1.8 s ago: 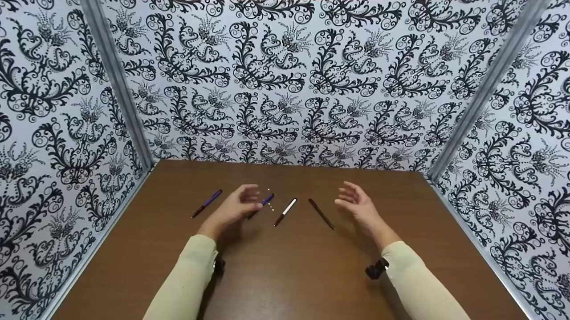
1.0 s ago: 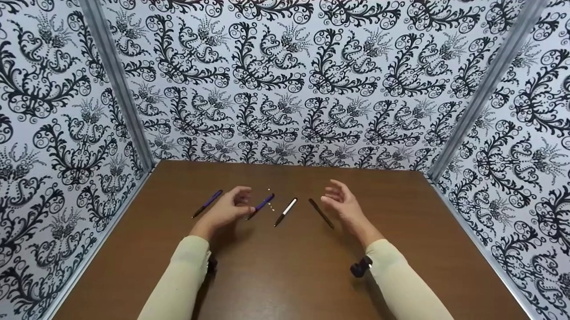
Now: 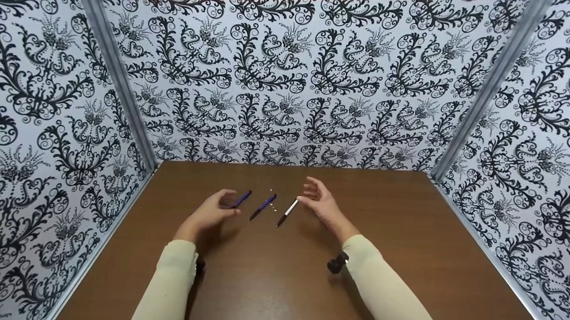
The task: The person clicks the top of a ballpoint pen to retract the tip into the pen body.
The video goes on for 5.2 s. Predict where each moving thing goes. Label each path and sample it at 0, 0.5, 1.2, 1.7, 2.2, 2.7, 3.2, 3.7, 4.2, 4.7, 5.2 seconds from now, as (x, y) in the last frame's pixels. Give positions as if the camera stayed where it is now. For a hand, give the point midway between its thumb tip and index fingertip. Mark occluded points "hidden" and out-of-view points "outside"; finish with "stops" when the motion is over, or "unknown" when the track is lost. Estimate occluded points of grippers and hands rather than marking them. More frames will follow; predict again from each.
left hand: (240, 204) (231, 203) (220, 200) (212, 197) (207, 202) (205, 205) (205, 206) (207, 207) stops
right hand: (304, 190) (292, 190) (278, 189) (274, 188) (263, 188) (254, 192) (249, 194) (243, 194) (237, 196) stops

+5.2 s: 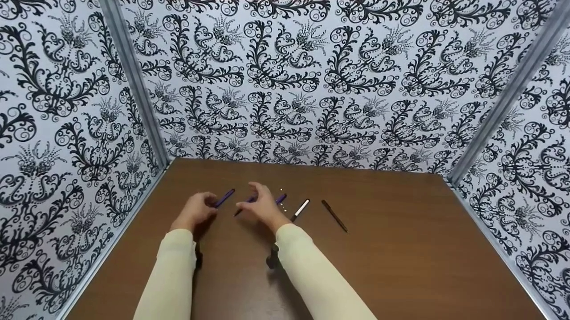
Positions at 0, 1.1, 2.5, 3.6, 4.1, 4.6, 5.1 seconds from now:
blue ballpoint pen with black grip: (220, 202) (220, 201) (253, 183) (288, 183) (300, 185) (305, 186) (307, 187)
left hand: (219, 208) (218, 206) (252, 192) (289, 193) (299, 196) (304, 197) (307, 199)
right hand: (244, 195) (245, 193) (271, 178) (300, 173) (307, 173) stops

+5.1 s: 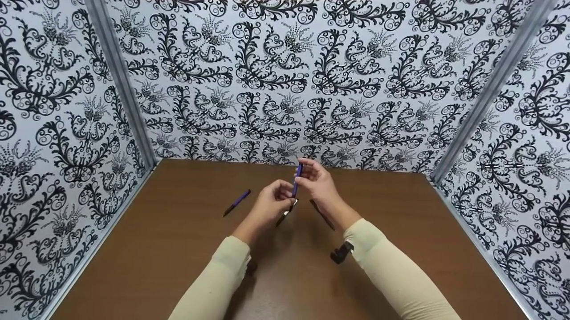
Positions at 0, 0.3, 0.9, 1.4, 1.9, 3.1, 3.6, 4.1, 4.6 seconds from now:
blue ballpoint pen with black grip: (296, 186) (295, 186) (296, 186) (297, 186) (298, 185) (295, 183) (287, 183) (274, 184) (253, 184)
left hand: (295, 198) (295, 198) (296, 198) (297, 197) (298, 196) (294, 196) (285, 196) (271, 195) (250, 196)
right hand: (297, 172) (297, 172) (298, 172) (297, 173) (299, 171) (302, 171) (304, 178) (305, 187) (307, 192)

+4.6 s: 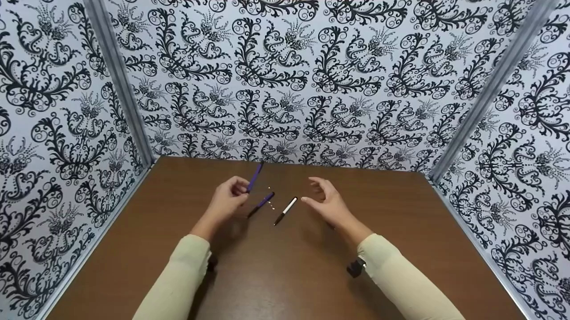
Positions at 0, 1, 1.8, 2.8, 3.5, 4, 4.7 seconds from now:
blue ballpoint pen with black grip: (252, 182) (225, 184) (209, 188) (201, 194) stops
left hand: (249, 194) (223, 195) (207, 196) (199, 200) stops

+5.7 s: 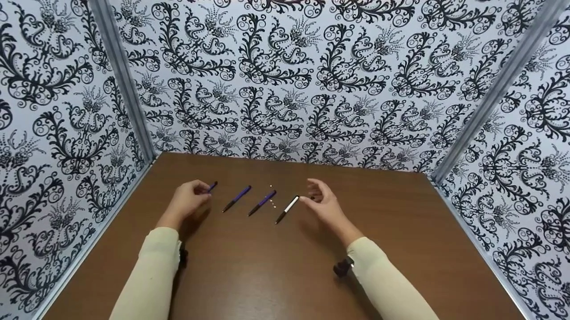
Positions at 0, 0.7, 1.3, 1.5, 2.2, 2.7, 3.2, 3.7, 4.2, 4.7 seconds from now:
blue ballpoint pen with black grip: (237, 198) (237, 198) (237, 198) (237, 198) (237, 198) (237, 198) (237, 197) (239, 196) (243, 191) (251, 188)
left hand: (211, 195) (220, 195) (227, 196) (228, 197) (232, 198) (235, 202) (235, 203) (238, 200) (243, 197) (249, 194)
right hand: (306, 192) (286, 187) (271, 183) (267, 182) (254, 184) (250, 184) (250, 186) (251, 184) (257, 181) (262, 177)

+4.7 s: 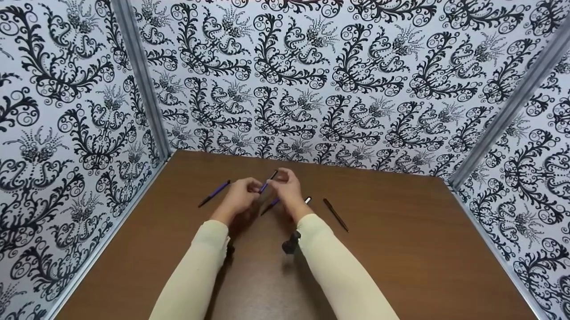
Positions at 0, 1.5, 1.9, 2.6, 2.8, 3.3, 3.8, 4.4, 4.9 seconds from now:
blue ballpoint pen with black grip: (264, 188) (283, 187) (284, 187) (287, 186) (288, 186) (291, 185) (296, 184) (301, 186) (301, 186)
left hand: (261, 194) (281, 196) (282, 197) (287, 195) (288, 195) (292, 195) (297, 195) (301, 195) (301, 195)
right hand: (275, 178) (287, 176) (288, 175) (289, 173) (290, 172) (294, 171) (298, 170) stops

